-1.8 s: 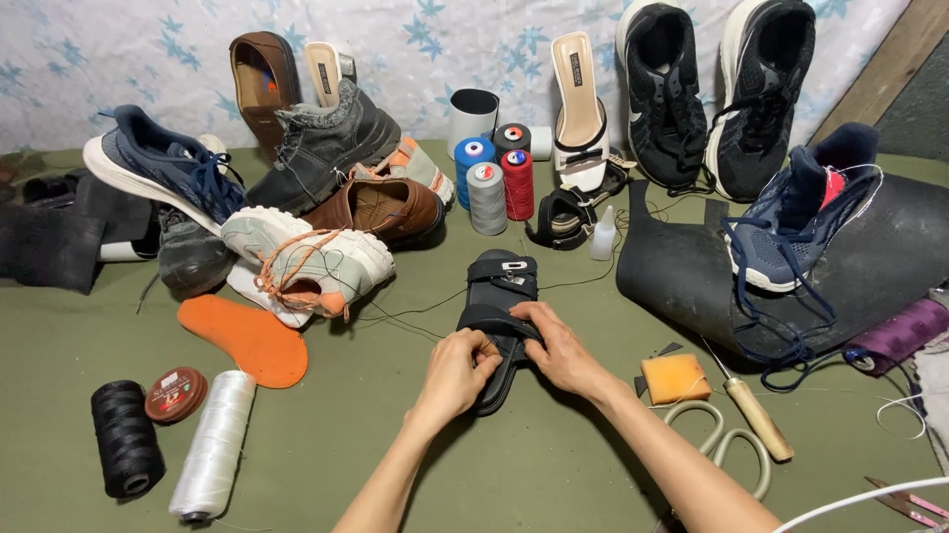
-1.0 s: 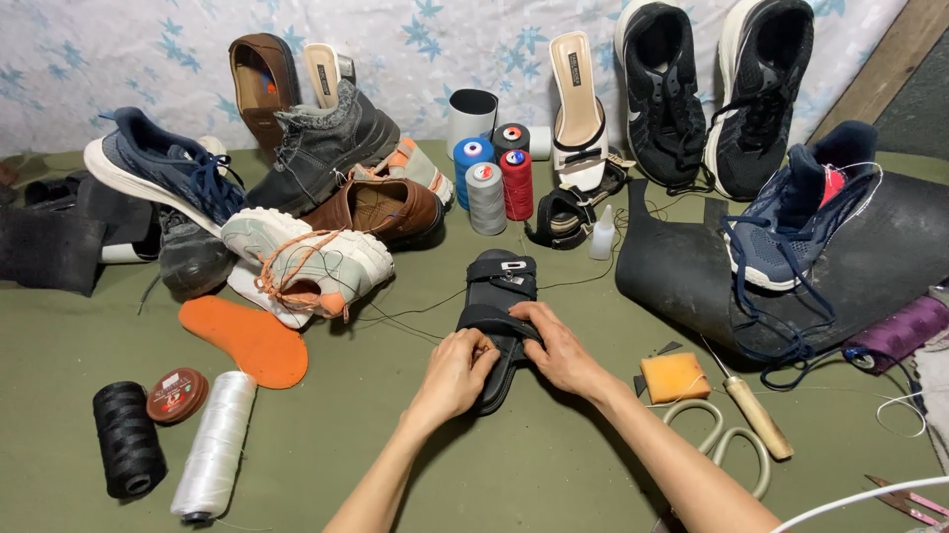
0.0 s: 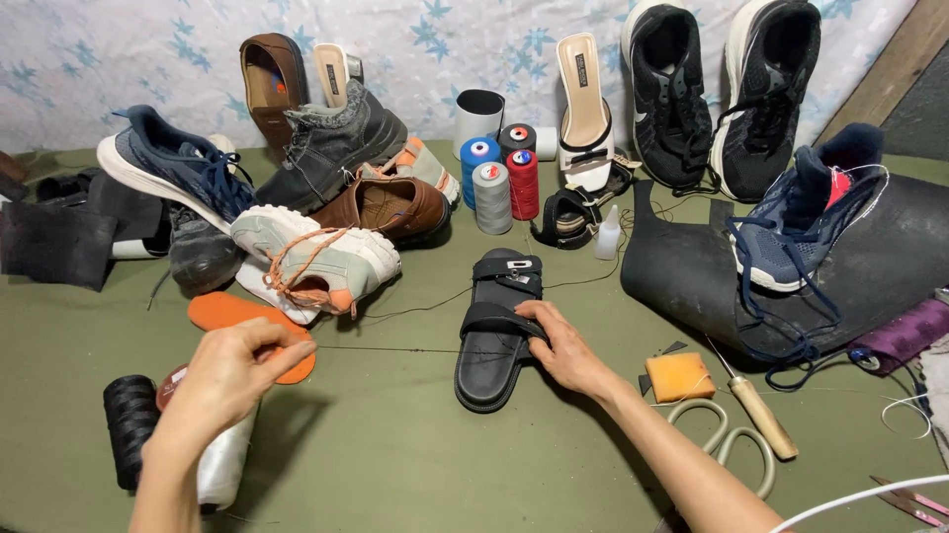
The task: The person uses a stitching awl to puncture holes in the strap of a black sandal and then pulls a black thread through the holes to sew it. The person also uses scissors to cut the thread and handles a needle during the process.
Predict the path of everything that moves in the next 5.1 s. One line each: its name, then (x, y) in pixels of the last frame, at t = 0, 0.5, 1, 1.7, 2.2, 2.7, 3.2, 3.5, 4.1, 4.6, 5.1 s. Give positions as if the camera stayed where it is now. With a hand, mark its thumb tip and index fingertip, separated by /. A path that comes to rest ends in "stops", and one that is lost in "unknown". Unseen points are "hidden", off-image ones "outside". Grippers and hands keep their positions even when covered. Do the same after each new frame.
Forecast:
long black sewing thread: (385, 349) (356, 359) (335, 400) (322, 409) (383, 434) (283, 402) (312, 414) (314, 416) (320, 418) (315, 443) (309, 439)
left hand: (308, 348)/(296, 365) (171, 354)/(154, 349) (464, 374)/(464, 362) (427, 417)/(392, 439) (315, 472)/(274, 501) outside (463, 382)/(463, 368) (460, 367)/(466, 365) (475, 378)/(477, 378) (486, 373)/(494, 372) (448, 405)/(448, 421)

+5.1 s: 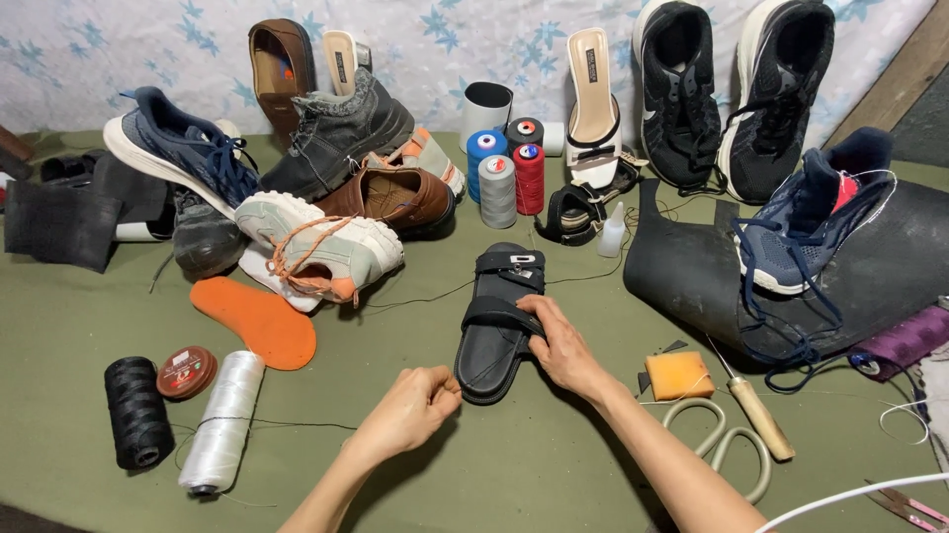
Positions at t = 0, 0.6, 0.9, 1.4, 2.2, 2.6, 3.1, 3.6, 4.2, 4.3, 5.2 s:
pink thread snips: (908, 505) (908, 505) (908, 505) (908, 505) (900, 505) (827, 450) (721, 370) (536, 358) (515, 358) stops
long black sewing thread: (308, 425) (296, 435) (396, 399) (364, 407) (348, 414) (326, 413) stops
left hand: (448, 397)/(447, 411) (424, 412)/(439, 432) (355, 424)/(368, 420) (303, 423)/(309, 396) (485, 347)/(482, 350) stops
right hand: (542, 340)/(519, 311) (541, 341)/(519, 311) (542, 340)/(519, 311) (540, 352)/(530, 311) (901, 521)/(923, 511) (898, 482)/(902, 470) (729, 344)/(717, 342) (548, 367)/(547, 362) (521, 370)/(517, 342) (520, 367)/(514, 342) (516, 362)/(510, 343)

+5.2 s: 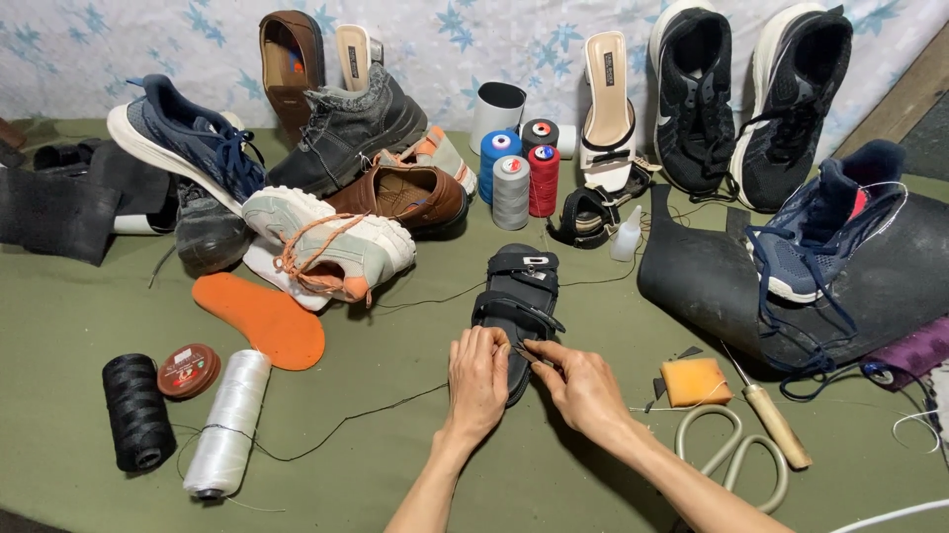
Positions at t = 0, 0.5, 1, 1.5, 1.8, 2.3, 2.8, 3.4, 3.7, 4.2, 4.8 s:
pink thread snips: (532, 355) (543, 355) (576, 389) (586, 392) (555, 368) (546, 363) (545, 359) stops
left hand: (501, 345)/(502, 356) (487, 341)/(491, 349) (389, 340)/(372, 311) (518, 349)/(514, 346) (510, 340)/(511, 345) (520, 350)/(517, 345) (518, 343)/(520, 346) stops
right hand: (534, 364)/(526, 345) (541, 365)/(533, 338) (564, 394)/(557, 370) (571, 398)/(563, 376) (554, 385)/(548, 355) (545, 375)/(543, 350) (541, 372)/(541, 346) (539, 368)/(540, 349) (539, 362)/(535, 344) stops

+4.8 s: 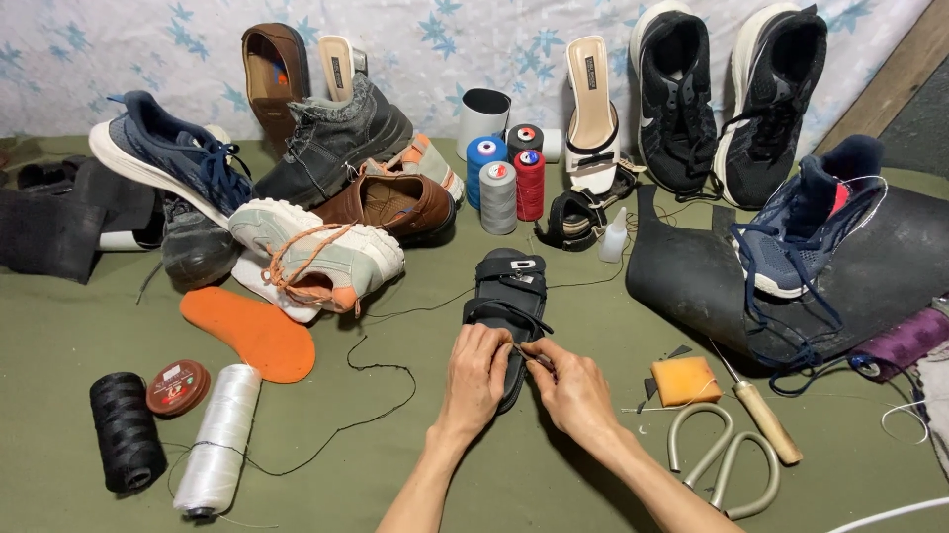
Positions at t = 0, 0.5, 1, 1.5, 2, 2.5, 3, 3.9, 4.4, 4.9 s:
black sandal: (504, 320) (505, 329) (505, 329) (506, 326) (503, 324) (510, 317) (486, 304) (493, 332) (500, 331) (498, 338)
pink thread snips: (532, 357) (553, 405) (552, 407) (551, 415) (559, 414) (573, 402) hidden hidden (587, 414) (587, 414)
left hand: (504, 345)/(508, 347) (423, 331)/(428, 327) (300, 374)/(265, 338) (489, 333)/(459, 316) (455, 322)/(467, 330) (465, 314)/(478, 316) (440, 317)/(450, 318) (477, 328)/(435, 312) (498, 343)/(440, 298) (476, 336)/(437, 301)
right hand: (532, 363)/(523, 349) (554, 421)/(549, 395) (553, 423)/(549, 398) (553, 424)/(548, 399) (553, 421)/(549, 399) (559, 408)/(550, 391) (523, 352)/(527, 331) (542, 359)/(535, 328) (553, 346)/(531, 332) (549, 356)/(522, 346)

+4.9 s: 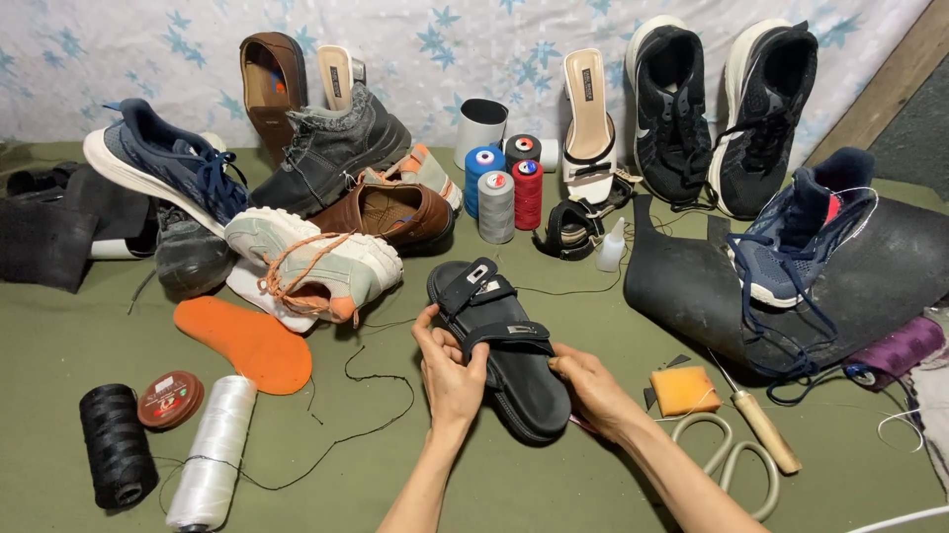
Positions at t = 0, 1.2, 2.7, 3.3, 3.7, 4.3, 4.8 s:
black sandal: (500, 348) (497, 352) (498, 374) (516, 372) stops
thin black thread length: (562, 292) (562, 292) (562, 292) (562, 292) (562, 292) (520, 284) (532, 287)
left hand: (478, 346)/(438, 311) (480, 351)/(439, 317) (507, 377)/(514, 340) (521, 334)/(522, 315) (487, 305)/(478, 294) (425, 283)/(427, 271) (448, 305)/(452, 311)
right hand: (551, 366)/(524, 356) (546, 367)/(521, 358) (545, 383)/(520, 353) (564, 345)/(532, 323) (558, 414)/(558, 331) (556, 401)/(555, 338) (570, 402)/(558, 343)

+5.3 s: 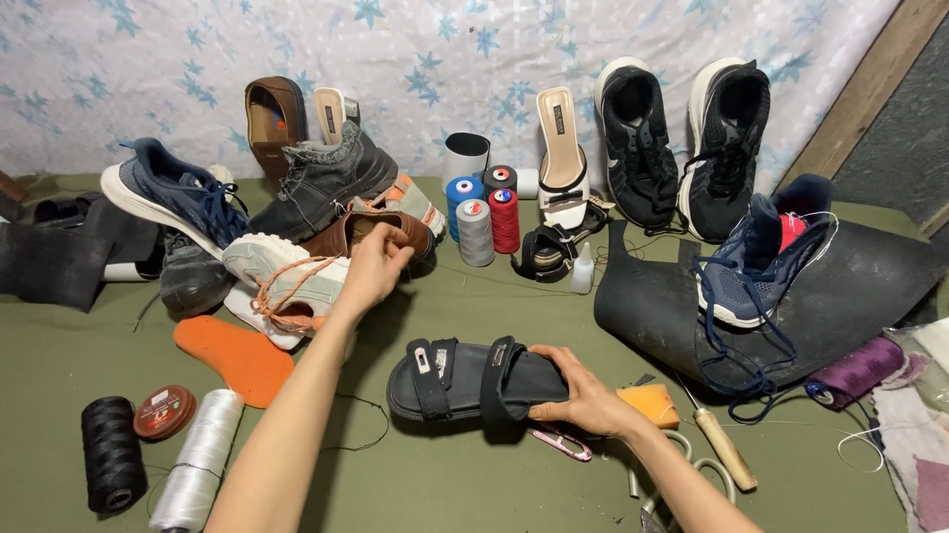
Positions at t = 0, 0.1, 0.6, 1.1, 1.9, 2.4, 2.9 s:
black sandal: (479, 381) (480, 370) (476, 383) (477, 383) (477, 384) (477, 386) (420, 422)
thin black thread length: (460, 271) (459, 271) (439, 291) (363, 238) (325, 313) (153, 487) (336, 430)
left hand: (407, 248)/(403, 244) (404, 235)/(397, 230) (353, 193)/(341, 164) (338, 148)/(356, 129) (311, 159)/(319, 133) (244, 363)/(280, 342) (320, 396)/(347, 329)
right hand: (529, 409)/(528, 354) (529, 404)/(531, 349) (520, 411)/(524, 354) (519, 411)/(524, 355) (520, 410)/(523, 353) (529, 414)/(517, 337) (462, 389)/(445, 413)

